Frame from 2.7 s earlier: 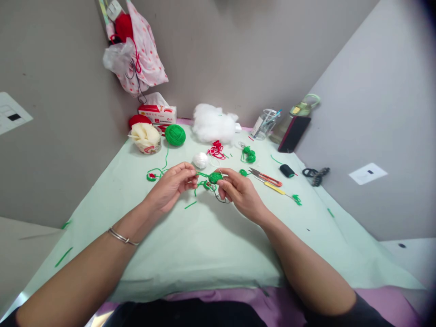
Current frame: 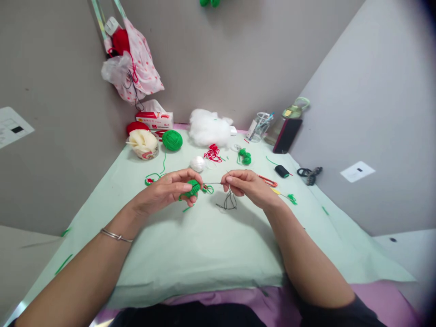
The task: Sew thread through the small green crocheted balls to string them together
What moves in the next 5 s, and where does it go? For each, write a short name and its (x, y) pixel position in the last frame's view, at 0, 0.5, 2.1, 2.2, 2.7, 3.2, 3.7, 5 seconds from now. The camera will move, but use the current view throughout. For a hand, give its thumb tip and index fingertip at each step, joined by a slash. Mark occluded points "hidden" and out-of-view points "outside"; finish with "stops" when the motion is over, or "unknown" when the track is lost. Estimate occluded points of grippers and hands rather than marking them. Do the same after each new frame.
small green crocheted ball: (193, 188) (192, 186) (158, 161) (170, 167) (201, 188) (204, 190) (208, 199) hidden
needle with dark thread: (228, 199) (213, 200) hidden (292, 259) (258, 240) (258, 240) (252, 236) (233, 226)
orange thread snips: (270, 182) (270, 182) (270, 182) (270, 182) (254, 174) (261, 158) (216, 193) hidden
left hand: (194, 186)/(201, 184) (191, 184)/(195, 181) (157, 156)/(165, 155) (168, 162)/(177, 160) (202, 194)/(211, 181) (208, 199)/(214, 176) (211, 208)/(217, 181) unknown
right hand: (226, 178)/(223, 186) (213, 188)/(206, 190) unknown

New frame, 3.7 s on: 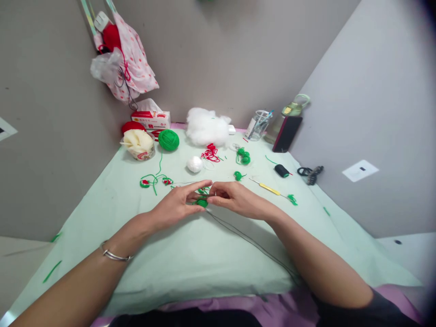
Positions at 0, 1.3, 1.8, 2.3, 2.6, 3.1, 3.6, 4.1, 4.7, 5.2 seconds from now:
small green crocheted ball: (202, 202) hidden hidden hidden (168, 166) stops
needle with dark thread: (249, 240) (231, 228) (231, 228) (224, 221) (228, 223) (229, 220) (224, 218) stops
orange thread snips: (211, 195) hidden hidden hidden (251, 190) stops
right hand: (208, 199)/(214, 203) (228, 186)/(225, 191) (227, 187)/(223, 191) (225, 189)/(220, 193) (213, 196)/(207, 186) (218, 187)/(217, 193) (213, 198)/(216, 206) (212, 210)/(213, 216) (213, 199)/(208, 195) (216, 190)/(212, 200)

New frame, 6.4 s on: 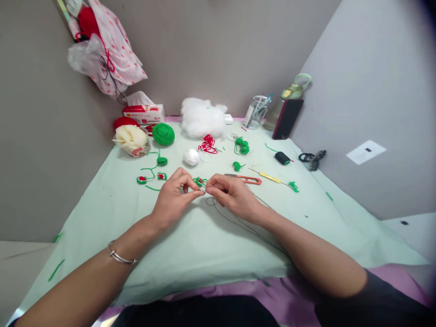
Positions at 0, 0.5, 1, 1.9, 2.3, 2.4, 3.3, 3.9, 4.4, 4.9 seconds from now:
needle with dark thread: (222, 212) (223, 211) (223, 211) (223, 211) (211, 202) (221, 211) stops
left hand: (203, 190)/(196, 193) (207, 194)/(203, 196) (205, 189)/(199, 190) (203, 179)/(199, 191) (204, 186)/(206, 187) (205, 189)/(209, 191) (200, 181)/(191, 181) (203, 180)/(198, 193) (206, 192)/(208, 196) (208, 193)/(200, 193)
right hand: (208, 189)/(208, 195) (211, 186)/(212, 192) (211, 187)/(212, 193) (213, 181)/(215, 187) (207, 193)/(203, 198) (209, 189)/(206, 194) (211, 188)/(210, 196) (211, 186)/(210, 193) (212, 189)/(209, 194) (209, 192)/(208, 198)

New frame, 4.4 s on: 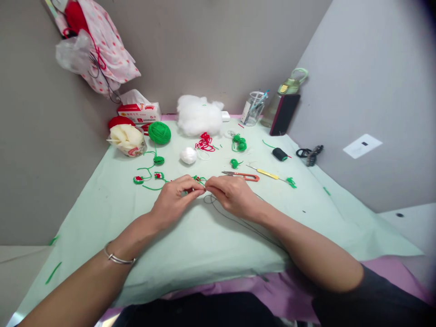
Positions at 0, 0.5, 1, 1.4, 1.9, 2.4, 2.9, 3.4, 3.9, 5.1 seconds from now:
needle with dark thread: (221, 211) (220, 211) (222, 209) (221, 209) (221, 211) (221, 211) (221, 210) (216, 214) (228, 215) (236, 219)
left hand: (204, 190)/(206, 194) (205, 191)/(197, 192) (196, 180)/(192, 177) (200, 179)/(196, 189) (204, 188)/(205, 192) (205, 189)/(198, 190) (191, 175)/(183, 173) (167, 168)/(164, 166) (173, 170)/(171, 170) (185, 178)/(188, 180)
right hand: (209, 187)/(207, 192) (207, 190)/(206, 196) (210, 184)/(213, 192) (208, 184)/(210, 191) (208, 186)/(207, 193) (206, 189)/(205, 196) (207, 186)/(208, 194) (238, 171)/(237, 175) (241, 176)/(240, 176) (255, 148)/(245, 140)

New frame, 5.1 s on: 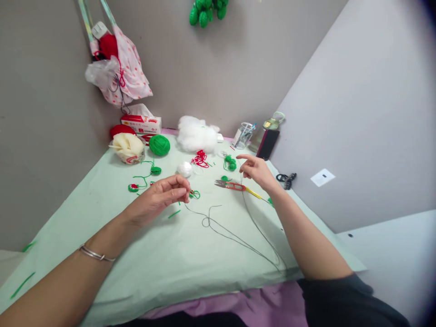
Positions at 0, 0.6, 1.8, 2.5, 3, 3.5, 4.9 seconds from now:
small green crocheted ball: (232, 165) (231, 167) (184, 183) (188, 191) (188, 188) (189, 186) (193, 189)
needle with dark thread: (225, 232) (225, 232) (208, 220) stops
left hand: (187, 189)/(188, 191) (197, 197)/(197, 199) (182, 175)/(186, 181) (190, 182)/(187, 186) (165, 166)/(163, 173) (193, 186)/(194, 181) (195, 193)/(195, 183)
right hand: (244, 169)/(236, 161) (232, 171)/(233, 170) (202, 193)/(195, 186) (197, 197)/(195, 193) (200, 190)/(202, 189) (196, 193)/(195, 194) (196, 197)/(196, 195)

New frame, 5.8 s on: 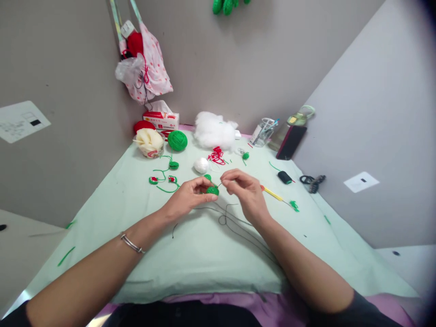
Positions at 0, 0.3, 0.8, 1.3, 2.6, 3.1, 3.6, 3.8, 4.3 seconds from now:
small green crocheted ball: (213, 191) (204, 183) (201, 181) (200, 179) (211, 190) (212, 187) (207, 177) (207, 177) (209, 179)
needle with dark thread: (225, 219) (225, 220) (206, 200) (288, 160) (239, 202) (233, 227) (237, 213) (231, 217) (226, 207)
left hand: (218, 197)/(214, 191) (210, 185)/(208, 184) (210, 181)/(204, 182) (204, 174)/(201, 179) (215, 193)/(219, 186) (216, 192)/(218, 185) (209, 179)/(208, 170) (210, 179)/(206, 172) (211, 182)/(208, 174)
right hand: (223, 181)/(225, 183) (272, 151)/(276, 156) (246, 161)/(242, 165) (351, 148)/(357, 165) (250, 168)/(244, 179) (231, 213)/(222, 224) (241, 178)/(231, 185) (229, 186)/(219, 190) (223, 187)/(222, 189)

